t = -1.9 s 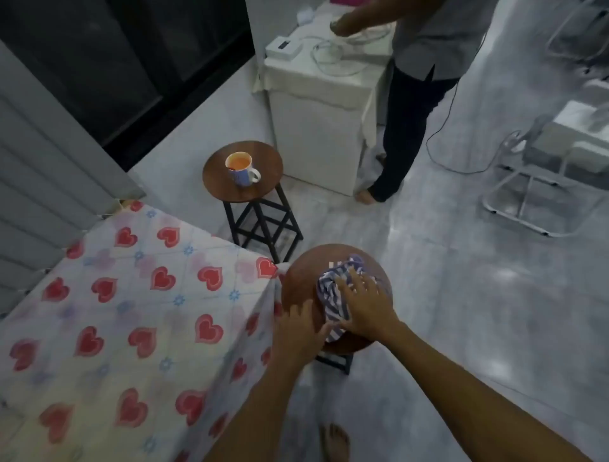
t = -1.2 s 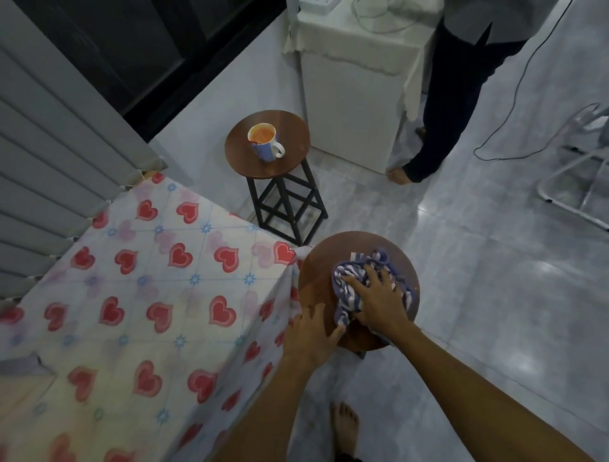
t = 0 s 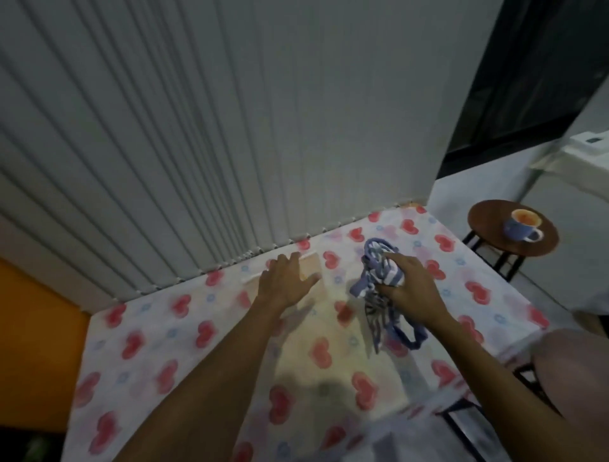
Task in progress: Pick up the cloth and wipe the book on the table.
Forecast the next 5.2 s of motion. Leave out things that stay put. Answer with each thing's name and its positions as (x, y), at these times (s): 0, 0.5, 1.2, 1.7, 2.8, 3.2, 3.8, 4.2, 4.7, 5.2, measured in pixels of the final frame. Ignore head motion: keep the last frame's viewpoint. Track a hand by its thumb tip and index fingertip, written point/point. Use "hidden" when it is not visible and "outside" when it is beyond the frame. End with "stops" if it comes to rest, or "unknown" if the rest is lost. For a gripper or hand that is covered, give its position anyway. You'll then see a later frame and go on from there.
blue and white striped cloth: (383, 291) (336, 310) (331, 292) (286, 300) (307, 288) (298, 282) (295, 287) (292, 305) (302, 292) (299, 289)
cream spiral-bound book: (285, 283) (293, 292) (290, 281) (290, 279) (279, 292) (278, 293) (281, 293) (292, 289) (284, 301) (283, 301)
left hand: (320, 273)/(296, 254) (255, 277)/(249, 275) (251, 268)/(262, 283) (251, 285)/(270, 289) (252, 291)/(266, 300) (255, 297)/(270, 308) (264, 297)/(273, 301) (264, 319)/(269, 319) (269, 309)/(267, 301) (269, 307)/(261, 296)
right hand: (375, 286)/(377, 260) (329, 304)/(334, 280) (321, 285)/(324, 264) (271, 314)/(277, 285) (301, 289)/(308, 270) (291, 274)/(298, 259) (287, 271)/(296, 260) (276, 318)/(279, 291) (287, 289)/(295, 270) (287, 274)/(293, 261)

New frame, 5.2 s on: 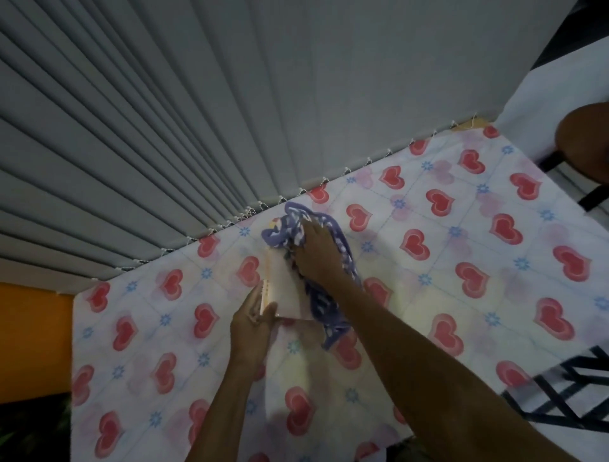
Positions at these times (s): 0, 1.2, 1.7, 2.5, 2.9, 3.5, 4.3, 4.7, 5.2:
blue and white striped cloth: (314, 262) (316, 300) (306, 259) (316, 286) (336, 267) (362, 254) (423, 288) (423, 284) (417, 286)
cream spiral-bound book: (295, 272) (306, 269) (295, 266) (304, 259) (298, 266) (292, 224) (283, 229) (301, 252) (301, 255)
left hand: (274, 301)/(263, 282) (278, 306)/(277, 288) (275, 290)/(265, 272) (276, 295)/(269, 276) (280, 300)/(272, 280) (253, 259)/(250, 237) (220, 267)/(231, 246) (241, 285)/(254, 267) (255, 288)/(249, 262)
right hand: (296, 244)/(304, 223) (301, 319)/(305, 286) (283, 248)/(287, 225) (305, 291)/(301, 264) (333, 248)/(329, 234) (399, 211)/(400, 213) (470, 254)/(460, 246) (462, 252)/(452, 242) (450, 253)/(443, 242)

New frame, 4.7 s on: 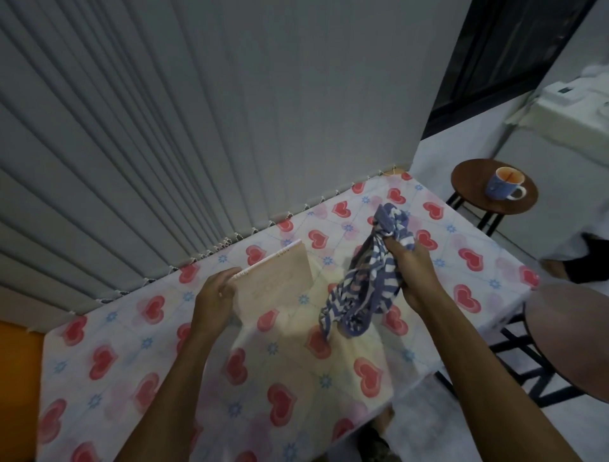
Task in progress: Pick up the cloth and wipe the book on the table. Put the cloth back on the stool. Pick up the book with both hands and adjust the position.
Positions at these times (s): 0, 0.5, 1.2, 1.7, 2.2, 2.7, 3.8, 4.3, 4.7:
blue and white striped cloth: (369, 274) (365, 276) (374, 263) (497, 240) outside outside outside outside hidden
cream spiral-bound book: (272, 281) (272, 283) (275, 281) (262, 288) stops
left hand: (229, 286)/(239, 272) (242, 286)/(236, 266) (264, 268)/(249, 253) (471, 264)/(444, 232) outside outside (597, 305)/(568, 276) (398, 289)/(367, 266) (273, 312)/(229, 318)
right hand: (386, 239)/(381, 236) (379, 241)/(375, 237) (391, 228)/(386, 223) (534, 201)/(528, 193) outside outside (576, 301)/(597, 276) (392, 280)/(393, 247) (302, 271)/(304, 247)

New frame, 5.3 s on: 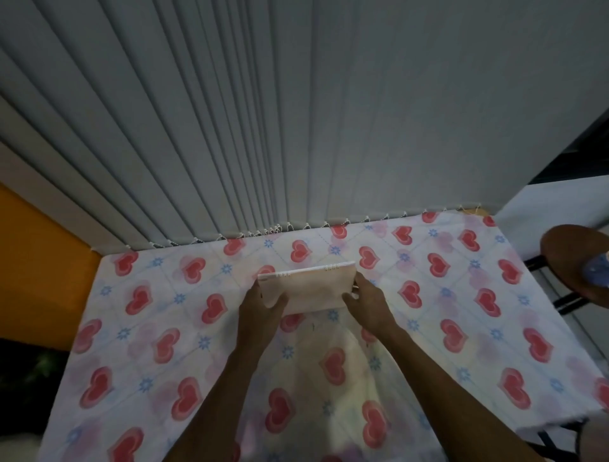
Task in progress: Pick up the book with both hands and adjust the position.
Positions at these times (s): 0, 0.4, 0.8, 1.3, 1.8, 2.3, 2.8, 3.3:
cream spiral-bound book: (307, 288) (308, 287) (313, 297) (314, 298) (316, 290) (306, 237) stops
left hand: (286, 294)/(269, 279) (280, 286)/(265, 276) (288, 294)/(263, 269) (288, 306)/(258, 284) (299, 294)/(281, 274) (293, 230)/(271, 219) (295, 224)/(273, 213) (294, 226)/(269, 212)
right hand: (343, 295)/(344, 275) (347, 295)/(345, 277) (343, 306)/(350, 278) (342, 311)/(349, 280) (347, 294)/(351, 267) (340, 238)/(340, 213) (335, 232)/(335, 209) (329, 234)/(334, 207)

